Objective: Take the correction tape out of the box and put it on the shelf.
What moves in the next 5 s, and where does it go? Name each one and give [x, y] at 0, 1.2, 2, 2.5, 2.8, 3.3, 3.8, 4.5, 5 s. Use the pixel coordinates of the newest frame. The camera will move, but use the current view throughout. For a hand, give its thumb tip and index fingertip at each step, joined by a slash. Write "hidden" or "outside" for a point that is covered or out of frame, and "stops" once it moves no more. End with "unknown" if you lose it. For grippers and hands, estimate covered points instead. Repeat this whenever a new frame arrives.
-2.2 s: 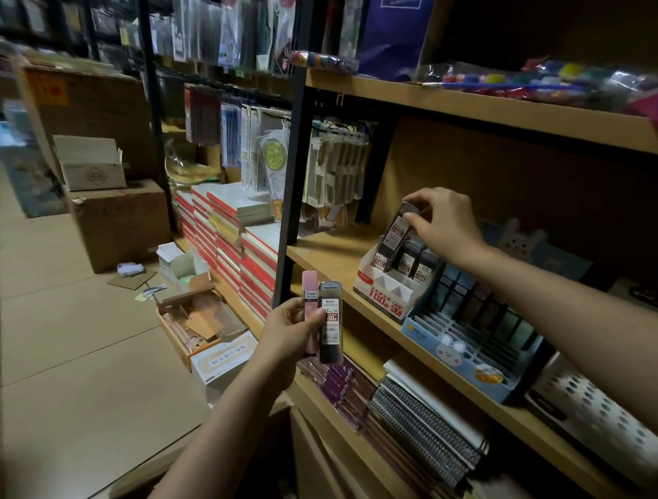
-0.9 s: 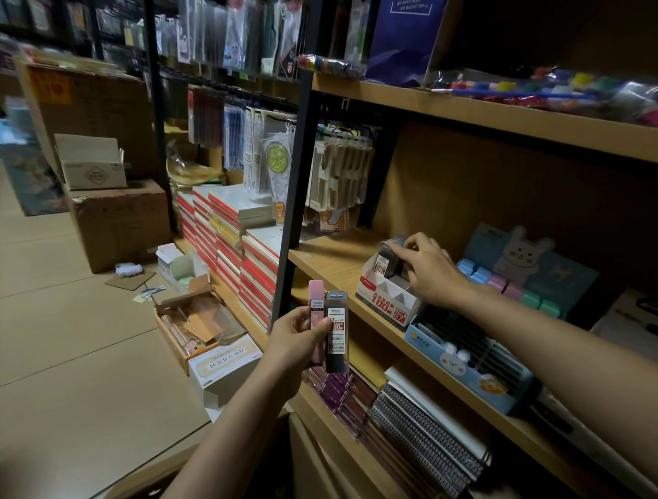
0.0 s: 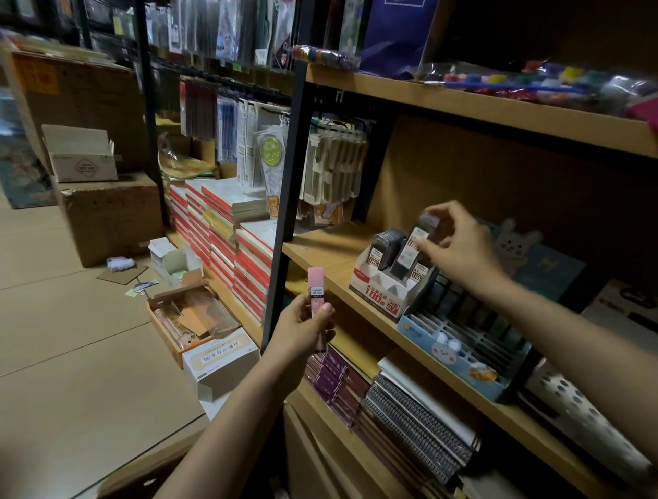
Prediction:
black case with white label: [413, 247] [401, 260] stops
pink slim case: [317, 306] [385, 316] [492, 301] [487, 303] [482, 300] stops
left hand: [330, 305]/[331, 296] [386, 321]/[388, 311] [448, 383]/[450, 335] [447, 385]/[450, 336] [438, 387]/[442, 336] outside outside outside outside
right hand: [416, 242]/[423, 213] [388, 310]/[391, 285] [498, 299]/[514, 288] [499, 301]/[507, 285] [500, 319]/[501, 291] outside outside outside outside

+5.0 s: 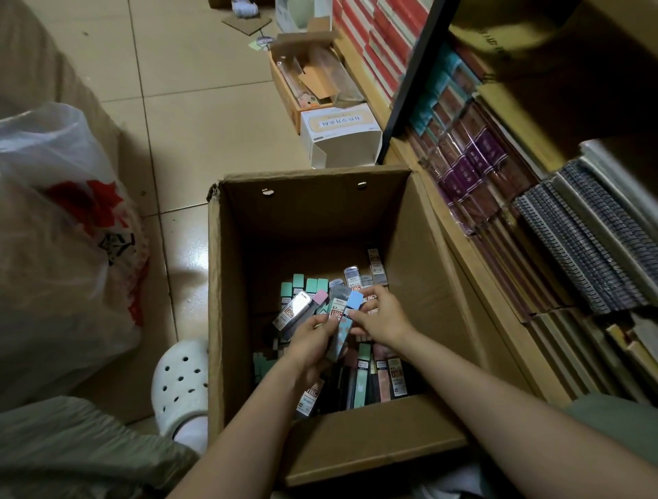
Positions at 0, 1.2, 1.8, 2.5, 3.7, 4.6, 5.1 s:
black case with white label: [336, 311] [342, 266] outside outside outside outside outside
blue slim case: [344, 324] [359, 276] outside outside outside outside outside
green slim case: hidden [381, 301] outside hidden outside hidden hidden
left hand: [338, 320]/[339, 318] [352, 280]/[342, 276] outside outside outside outside outside
right hand: [349, 312]/[355, 296] [382, 287]/[391, 273] outside unknown

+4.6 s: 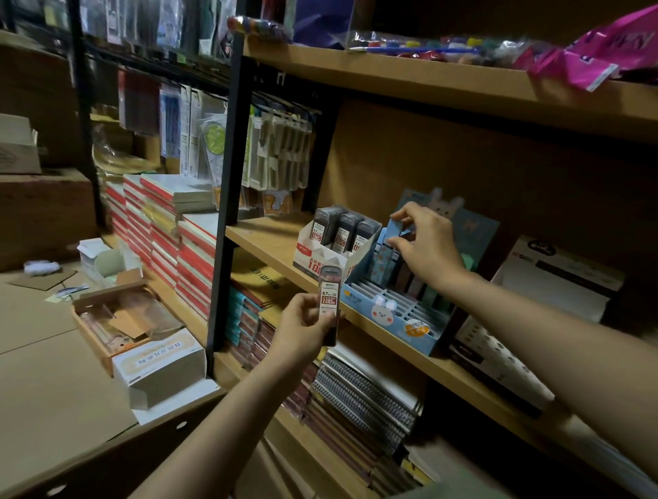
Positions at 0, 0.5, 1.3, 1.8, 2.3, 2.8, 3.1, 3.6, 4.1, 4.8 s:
black case with white label: [328, 305] [332, 303] [342, 294] [361, 216] [348, 219] [343, 236] stops
left hand: [330, 310]/[329, 298] [334, 309]/[333, 298] [340, 303]/[342, 282] [332, 278]/[299, 250] [358, 265]/[310, 228] [355, 266]/[310, 234] [332, 286]/[311, 256] outside outside outside
right hand: [387, 240]/[392, 222] [379, 238]/[383, 220] [344, 263]/[348, 243] [364, 195]/[373, 185] [346, 201]/[353, 194] [343, 220]/[348, 214] [348, 223]/[342, 217] outside outside outside

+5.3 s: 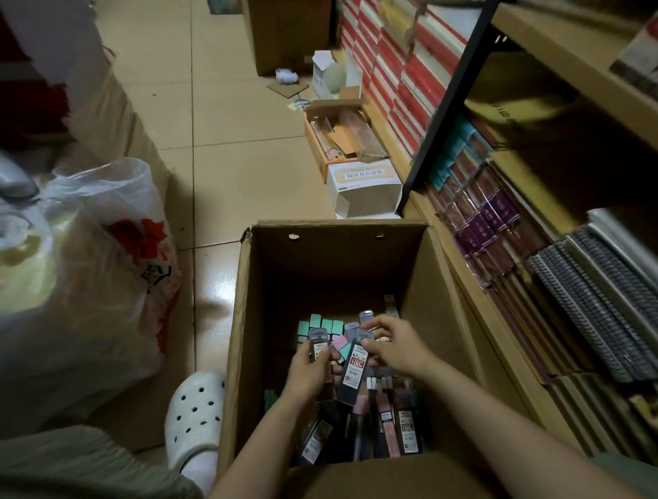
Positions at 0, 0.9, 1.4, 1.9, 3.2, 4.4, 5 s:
black case with white label: [320, 351] [301, 352] [300, 352] [362, 291] outside outside outside
black case with white label: [355, 367] [312, 348] [312, 348] [376, 291] outside outside outside
pink slim case: [338, 345] [331, 349] [333, 350] [395, 317] outside outside outside
green slim case: [339, 357] [337, 358] [338, 358] [414, 328] hidden hidden hidden
left hand: [328, 345]/[333, 344] [312, 348]/[306, 344] [315, 349]/[310, 345] [377, 298]/[376, 285] outside outside outside
right hand: [361, 341]/[360, 329] [336, 349]/[349, 340] [339, 344]/[346, 342] [402, 290]/[410, 287] outside outside outside

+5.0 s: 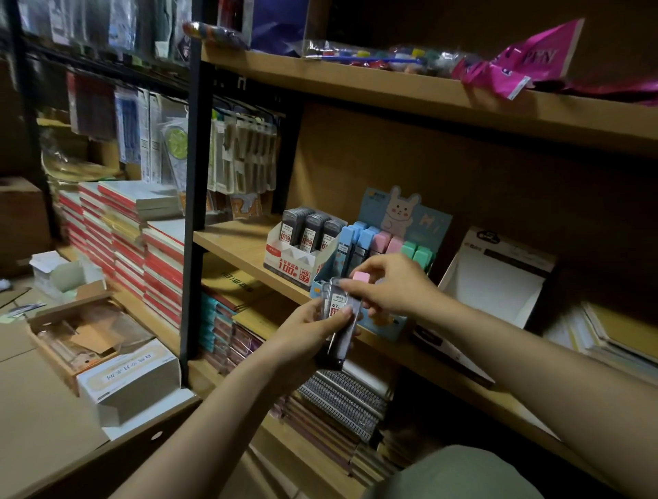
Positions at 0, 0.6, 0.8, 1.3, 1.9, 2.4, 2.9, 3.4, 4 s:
black case with white label: [328, 314] [319, 314] [294, 312] [295, 300] [303, 302] [311, 298] [316, 292] [304, 260] [311, 225]
black case with white label: [336, 321] [329, 319] [305, 318] [306, 304] [314, 304] [318, 297] [323, 293] [310, 262] [315, 227]
pink slim case: [351, 311] [359, 314] [387, 270] [376, 258] [372, 260] hidden hidden hidden hidden
left hand: [351, 309]/[358, 303] [333, 307]/[343, 305] [305, 292]/[315, 294] [312, 295]/[318, 292] [315, 297]/[311, 281] [320, 291]/[324, 275] [322, 293]/[326, 267] [305, 263]/[310, 239] [328, 267]/[281, 234]
right hand: [337, 281]/[351, 277] [375, 298]/[366, 273] [400, 260]/[395, 234] [382, 247]/[380, 227] [378, 252]/[378, 235] [335, 247]/[337, 237] [317, 270]/[324, 255] [313, 238]/[308, 232] [319, 204]/[321, 203]

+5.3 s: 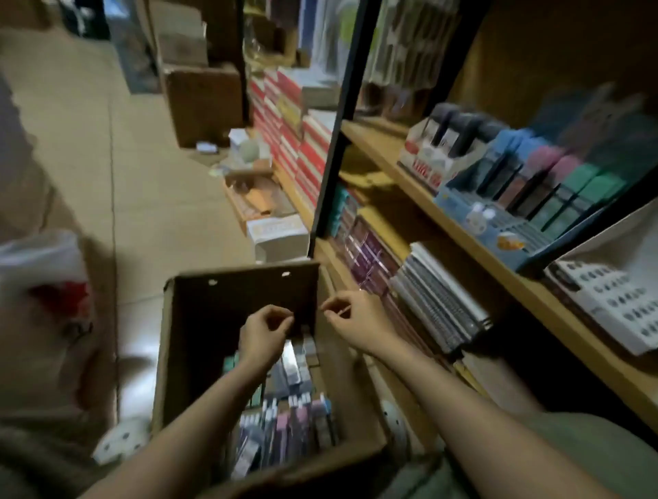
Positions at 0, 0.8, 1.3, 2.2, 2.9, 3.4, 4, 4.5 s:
black case with white label: [247, 456] [253, 422] [248, 393] [253, 371] [224, 370] [283, 261] [441, 191] [450, 186]
pink slim case: [280, 436] [280, 434] [285, 419] [266, 370] [238, 368] [298, 262] [461, 182] [471, 176]
green slim case: hidden [255, 363] [255, 363] [255, 363] [263, 368] [329, 277] [551, 197] [575, 188]
left hand: [293, 319]/[294, 316] [255, 438]/[252, 420] [250, 393]/[247, 385] [273, 373]/[272, 362] [242, 373]/[237, 369] [312, 264]/[297, 241] [455, 212]/[465, 157] [477, 204]/[481, 154]
right hand: [326, 311]/[318, 309] [279, 426]/[287, 408] [292, 402]/[293, 393] [266, 356]/[274, 358] [260, 377]/[270, 351] [332, 268]/[341, 245] [549, 188]/[593, 162] [587, 178]/[609, 164]

